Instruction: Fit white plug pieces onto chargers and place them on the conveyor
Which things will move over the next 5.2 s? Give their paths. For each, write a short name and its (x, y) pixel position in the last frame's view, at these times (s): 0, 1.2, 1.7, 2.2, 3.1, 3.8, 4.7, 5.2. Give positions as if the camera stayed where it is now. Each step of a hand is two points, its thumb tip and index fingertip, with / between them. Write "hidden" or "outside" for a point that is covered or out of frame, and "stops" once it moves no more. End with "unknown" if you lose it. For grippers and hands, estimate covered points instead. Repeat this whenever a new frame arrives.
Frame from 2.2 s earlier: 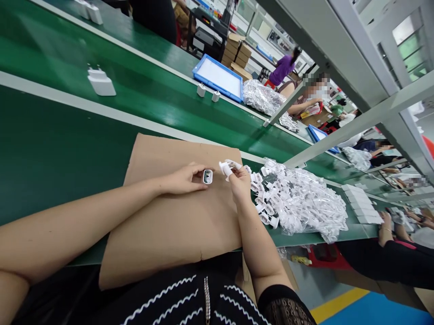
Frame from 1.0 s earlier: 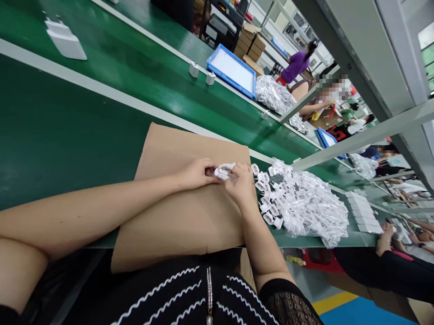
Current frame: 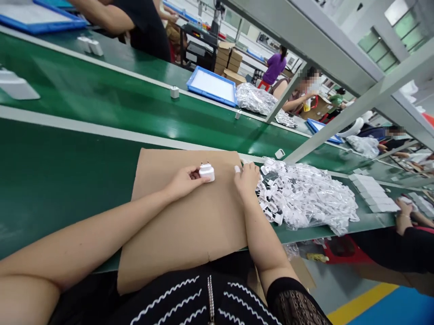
white charger body: (207, 175) hidden hidden hidden (99, 112) stops
white two-pin plug piece: (205, 168) hidden hidden hidden (92, 103) stops
white charger body: (279, 153) (279, 153) (279, 153) (279, 153) (247, 146) (215, 185) (207, 182) (206, 183)
white two-pin plug piece: hidden hidden hidden (222, 173) (234, 168) (219, 176) (215, 179) (214, 180)
right hand: (237, 169)/(238, 163) (211, 182)/(217, 177) unknown

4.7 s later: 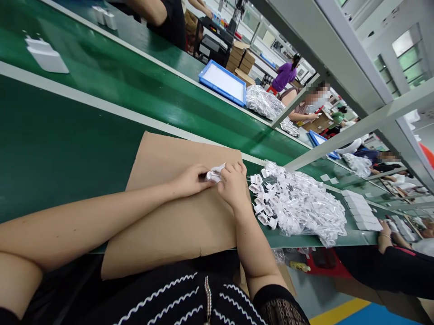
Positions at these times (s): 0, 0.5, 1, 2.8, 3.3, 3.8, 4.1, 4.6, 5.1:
white charger body: (211, 176) (208, 177) (211, 180) hidden hidden (290, 190) (270, 169) (241, 162) (208, 124)
white two-pin plug piece: (216, 174) (207, 172) (217, 182) hidden hidden (296, 183) (288, 160) (246, 155) (209, 118)
right hand: (222, 180)/(215, 177) (223, 178)/(213, 176) (217, 177)/(223, 157) unknown

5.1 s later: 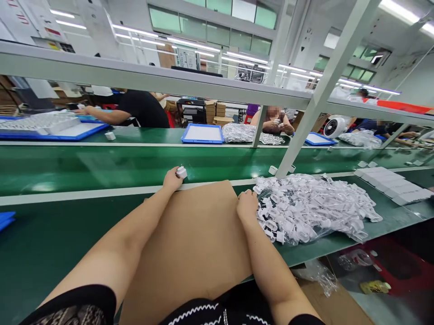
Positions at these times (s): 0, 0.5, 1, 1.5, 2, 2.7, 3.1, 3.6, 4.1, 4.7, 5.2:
white charger body: (182, 173) (114, 177) (114, 177) (114, 177) (114, 177) (114, 177) (114, 177) (114, 177) (114, 177) (114, 177) hidden
white two-pin plug piece: (180, 169) (150, 168) (150, 168) (150, 168) (150, 168) (150, 168) (150, 168) (150, 168) (150, 168) (150, 168) hidden
white charger body: (273, 170) (273, 170) (273, 170) (273, 170) (273, 170) (273, 170) (273, 170) (273, 170) (247, 188) (208, 214) (210, 212)
white two-pin plug piece: hidden hidden (231, 195) (210, 206) (210, 207) (212, 203) (218, 201) (221, 203) (220, 205) (215, 201) (207, 209)
left hand: (187, 178)/(181, 168) (210, 215)/(211, 205) (209, 214)/(210, 202) (207, 209)/(209, 211) (206, 207)/(206, 210) (205, 207)/(206, 210) (205, 207)/(205, 211) (204, 201)/(204, 201) unknown
right hand: (244, 199)/(241, 199) (246, 197)/(244, 191) (232, 197)/(229, 192) (205, 206)/(212, 203) (206, 207)/(212, 203) (212, 201)/(216, 196) (217, 198)/(220, 192) (222, 205)/(218, 200) (222, 207)/(219, 203) (212, 201)/(214, 198) (212, 213)/(203, 209)

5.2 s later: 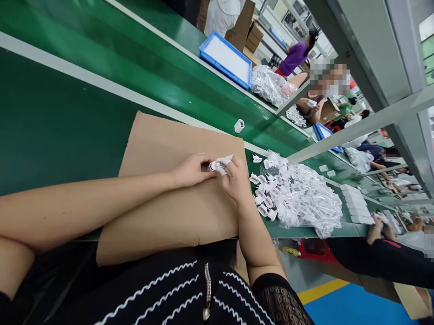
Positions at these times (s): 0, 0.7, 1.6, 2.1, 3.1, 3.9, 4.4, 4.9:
white charger body: (214, 166) (211, 167) (210, 177) (235, 187) (284, 191) (289, 190) (263, 177) (281, 169)
white two-pin plug piece: (220, 165) (217, 165) (218, 172) (229, 165) (256, 164) (264, 164) (256, 161) (270, 154)
white charger body: (239, 125) (239, 125) (239, 125) (239, 125) (239, 125) (239, 125) (239, 125) (192, 141)
left hand: (219, 173)/(217, 168) (219, 174)/(215, 169) (220, 175)/(217, 168) (222, 163)/(220, 160) (218, 180)/(235, 162) (219, 177)/(228, 159) (169, 63)/(156, 75) (198, 146)/(198, 138)
right hand: (224, 171)/(215, 163) (226, 170)/(214, 166) (227, 171)/(217, 161) (213, 174)/(221, 154) (235, 183)/(239, 163) (232, 180)/(235, 159) (219, 172)/(225, 152) (223, 170)/(236, 152)

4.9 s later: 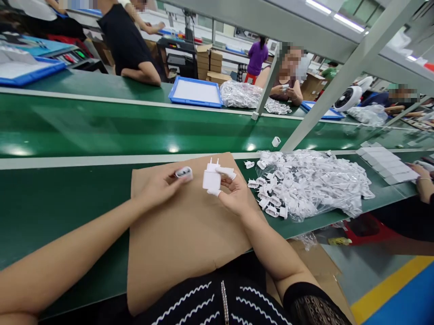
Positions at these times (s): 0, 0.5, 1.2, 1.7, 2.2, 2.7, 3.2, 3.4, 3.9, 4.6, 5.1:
white charger body: (212, 181) (195, 190) (194, 199) (187, 185) (164, 142) stops
white two-pin plug piece: (214, 168) (197, 179) (205, 195) (187, 175) (161, 137) stops
white charger body: (184, 173) (191, 183) (196, 191) (196, 191) (196, 191) (196, 191) (196, 191) (196, 191) (213, 194) (203, 194) (200, 195)
white charger body: (276, 142) (276, 142) (276, 142) (276, 142) (276, 142) (276, 142) (237, 140) (225, 159) (190, 183) stops
white two-pin plug piece: hidden hidden hidden hidden (248, 170) (247, 167) (254, 161) (251, 162) (219, 185) (186, 195) (191, 194)
left hand: (186, 176)/(185, 169) (203, 192)/(210, 187) (203, 205)/(201, 204) (192, 181)/(197, 175) (165, 147)/(158, 141) (206, 138)/(204, 127) (232, 147)/(232, 138) (220, 163)/(223, 153) (212, 201)/(220, 188) (214, 197)/(214, 193) (214, 198)/(213, 194)
right hand: (209, 190)/(215, 169) (206, 201)/(210, 178) (201, 198)/(202, 191) (238, 171)/(238, 160) (249, 174)/(248, 166) (246, 172)/(244, 163) (242, 165)/(243, 158) (242, 161)/(240, 157) (220, 180)/(224, 172) (217, 191)/(210, 187) (221, 191)/(212, 193)

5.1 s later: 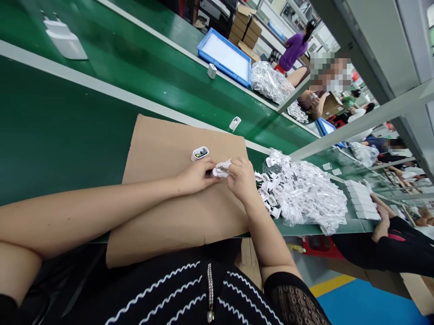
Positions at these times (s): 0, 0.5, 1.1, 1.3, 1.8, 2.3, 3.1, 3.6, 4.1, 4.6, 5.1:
white charger body: (217, 172) (227, 178) (189, 95) (189, 94) (192, 92) stops
white two-pin plug piece: (222, 170) (235, 178) (188, 88) (188, 86) (186, 81) stops
white charger body: (235, 123) (235, 123) (235, 123) (235, 123) (237, 130) (232, 181) (225, 173) (224, 174) (222, 172) (224, 174) (232, 172)
white two-pin plug piece: hidden hidden (259, 166) (252, 165) (256, 162) (244, 165) (227, 174) (227, 174) (227, 173) (227, 174) (224, 161)
left hand: (222, 178)/(220, 174) (225, 179)/(224, 174) (192, 104)/(182, 89) (200, 105)/(195, 77) (224, 138)/(222, 128) (231, 186)/(229, 172) (228, 181)/(221, 177) (229, 182)/(220, 179) (228, 182)/(217, 179) (228, 182)/(217, 179) (227, 168)/(221, 161)
right hand: (230, 174)/(220, 173) (245, 169)/(250, 156) (261, 173)/(260, 163) (249, 167)/(254, 161) (257, 162)/(261, 156) (244, 163)/(247, 157) (232, 176)/(222, 168) (232, 177)/(222, 172) (232, 178)/(223, 170) (233, 178)/(224, 173) (245, 179)/(252, 164)

